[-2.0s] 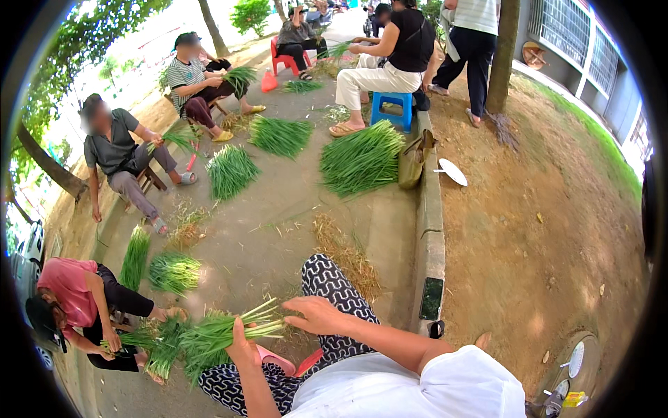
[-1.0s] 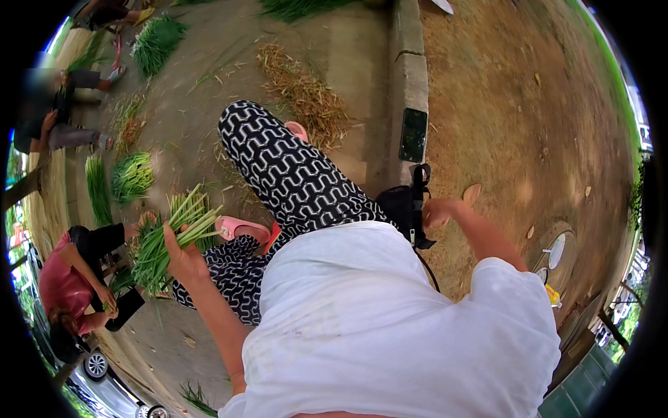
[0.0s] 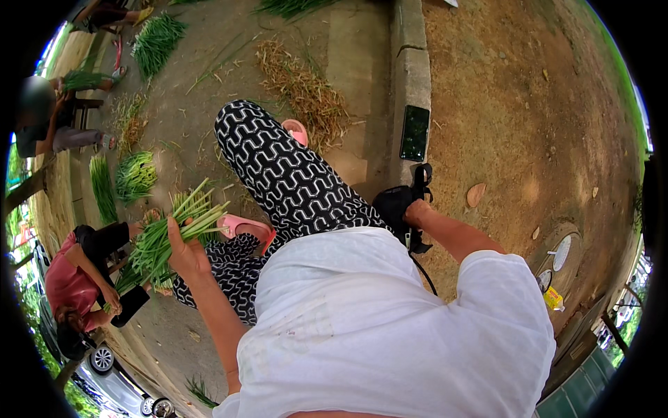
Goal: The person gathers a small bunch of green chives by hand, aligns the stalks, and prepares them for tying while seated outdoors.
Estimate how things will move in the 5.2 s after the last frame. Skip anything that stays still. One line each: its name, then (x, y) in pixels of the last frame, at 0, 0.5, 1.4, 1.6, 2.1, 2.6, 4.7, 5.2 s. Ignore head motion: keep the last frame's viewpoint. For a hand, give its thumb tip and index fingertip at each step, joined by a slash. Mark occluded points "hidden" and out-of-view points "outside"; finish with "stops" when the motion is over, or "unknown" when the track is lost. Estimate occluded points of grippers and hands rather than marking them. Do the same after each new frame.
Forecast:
bunch of green chives: (175, 233) (176, 231) (178, 224) (176, 224) (176, 226) (173, 230) (168, 252) (169, 250)
right hand: (419, 228)/(415, 223) (382, 204)/(384, 189) (385, 206)/(387, 184) (383, 205)/(387, 185) (384, 197)/(388, 193) (385, 197)/(390, 194) (389, 192)/(392, 187) (397, 183)/(400, 180)

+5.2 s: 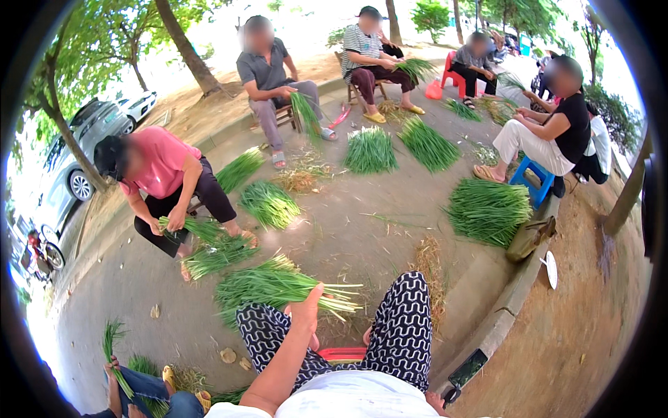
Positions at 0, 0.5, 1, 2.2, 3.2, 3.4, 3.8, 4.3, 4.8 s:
bunch of green chives: (289, 289) (300, 288) (297, 286) (281, 290) (291, 291) (299, 285) (305, 281) (288, 289) (283, 285)
right hand: (423, 393)/(426, 393) (424, 396)/(425, 397) (423, 391)/(432, 391) (424, 398)/(433, 392) (417, 395)/(422, 396) (416, 396)/(422, 397) (415, 400)/(421, 399) (419, 402)/(423, 398) (421, 378)/(423, 373)

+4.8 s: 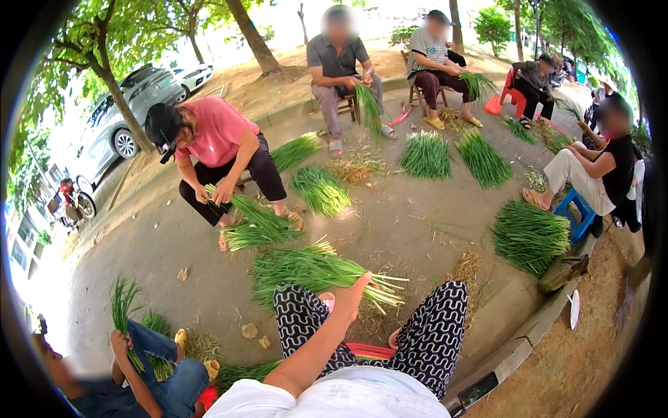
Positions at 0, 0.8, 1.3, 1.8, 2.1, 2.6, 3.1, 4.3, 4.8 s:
bunch of green chives: (330, 273) (329, 271) (329, 271) (328, 272) (330, 273) (341, 280) (351, 273) (347, 273) (375, 292)
left hand: (367, 278)/(362, 274) (371, 276)/(366, 272) (370, 277)/(365, 273) (368, 277)/(363, 274) (368, 278)/(364, 275) (360, 278)/(356, 273) (359, 269)/(358, 266) (369, 276)/(367, 273) (391, 315)/(391, 313)
right hand: (431, 390)/(434, 386) (434, 376)/(438, 372) (435, 382)/(440, 379) (434, 381)/(440, 378) (433, 385)/(439, 382) (425, 409)/(432, 406) outside (474, 392)/(476, 389) (388, 338)/(383, 341)

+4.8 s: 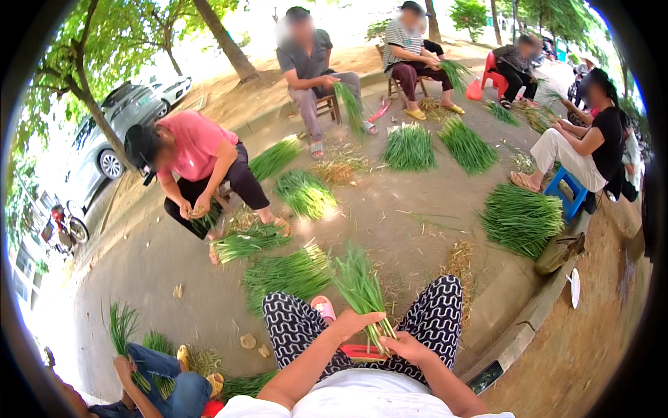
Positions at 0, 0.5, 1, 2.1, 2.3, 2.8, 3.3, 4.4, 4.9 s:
bunch of green chives: (362, 293) (375, 295) (372, 296) (347, 287) (352, 287) (342, 285) (341, 285) (335, 284) (331, 286)
left hand: (381, 315)/(381, 312) (391, 317)/(392, 313) (384, 316)/(390, 312) (360, 298)/(362, 301) (365, 298)/(366, 299) (359, 295)/(360, 296) (356, 295)/(358, 296) (346, 289)/(350, 291) (342, 287)/(345, 289)
right hand: (381, 337)/(377, 341) (373, 342)/(370, 342) (368, 340)/(367, 340) (419, 405)/(422, 400) (418, 405)/(425, 400) (421, 402)/(427, 398) (421, 405)/(427, 400) outside outside

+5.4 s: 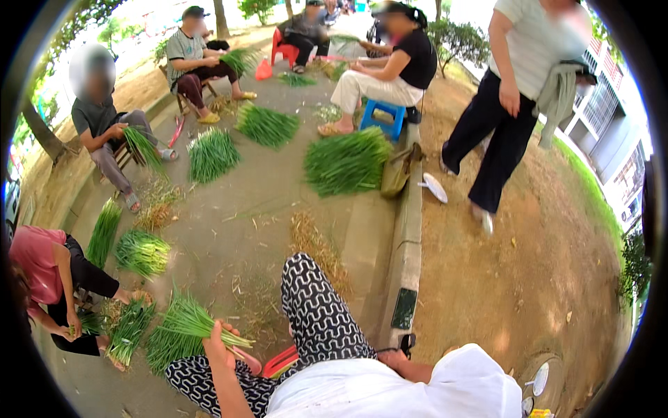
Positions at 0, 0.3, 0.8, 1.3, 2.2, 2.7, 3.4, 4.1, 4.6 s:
bunch of green chives: (200, 324) (199, 319) (203, 317) (217, 318) (218, 317) (220, 317) (235, 311) (222, 316) (223, 314)
left hand: (216, 324)/(220, 324) (211, 312)/(215, 310) (216, 310)/(220, 304) (231, 315)/(232, 304) (240, 321)/(243, 310) (241, 325)/(247, 316) (245, 324)/(258, 324) (238, 322)/(240, 319) (243, 322)/(246, 321)
right hand: (378, 361)/(377, 356) (362, 320)/(366, 312) (261, 327)/(259, 322) (267, 322)/(263, 332) (257, 336)/(258, 345) (267, 334)/(271, 340) (254, 311)/(262, 324) (257, 313)/(256, 310) (249, 323)/(246, 320)

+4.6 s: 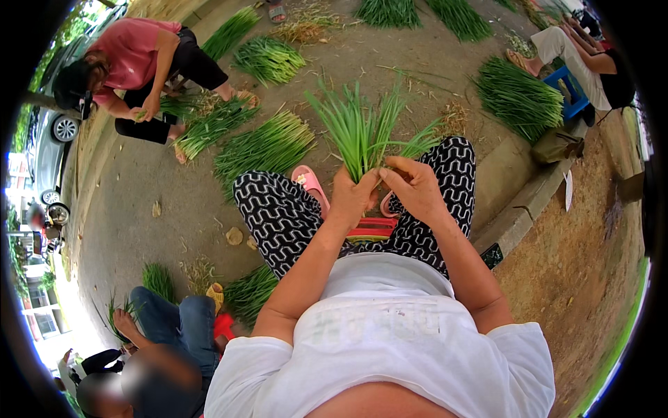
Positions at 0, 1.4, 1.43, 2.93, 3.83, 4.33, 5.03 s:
left hand: (379, 169)/(382, 169) (376, 168)/(379, 165) (376, 168)/(379, 164) (379, 182)/(381, 180) (383, 184)/(384, 179) (379, 190)/(379, 187) (377, 188)/(376, 186)
right hand: (386, 173)/(382, 167) (388, 180)/(386, 176) (388, 181)/(386, 178) (415, 146)/(412, 127) (423, 142)/(416, 133) (425, 151)/(427, 131) (435, 138)/(437, 124)

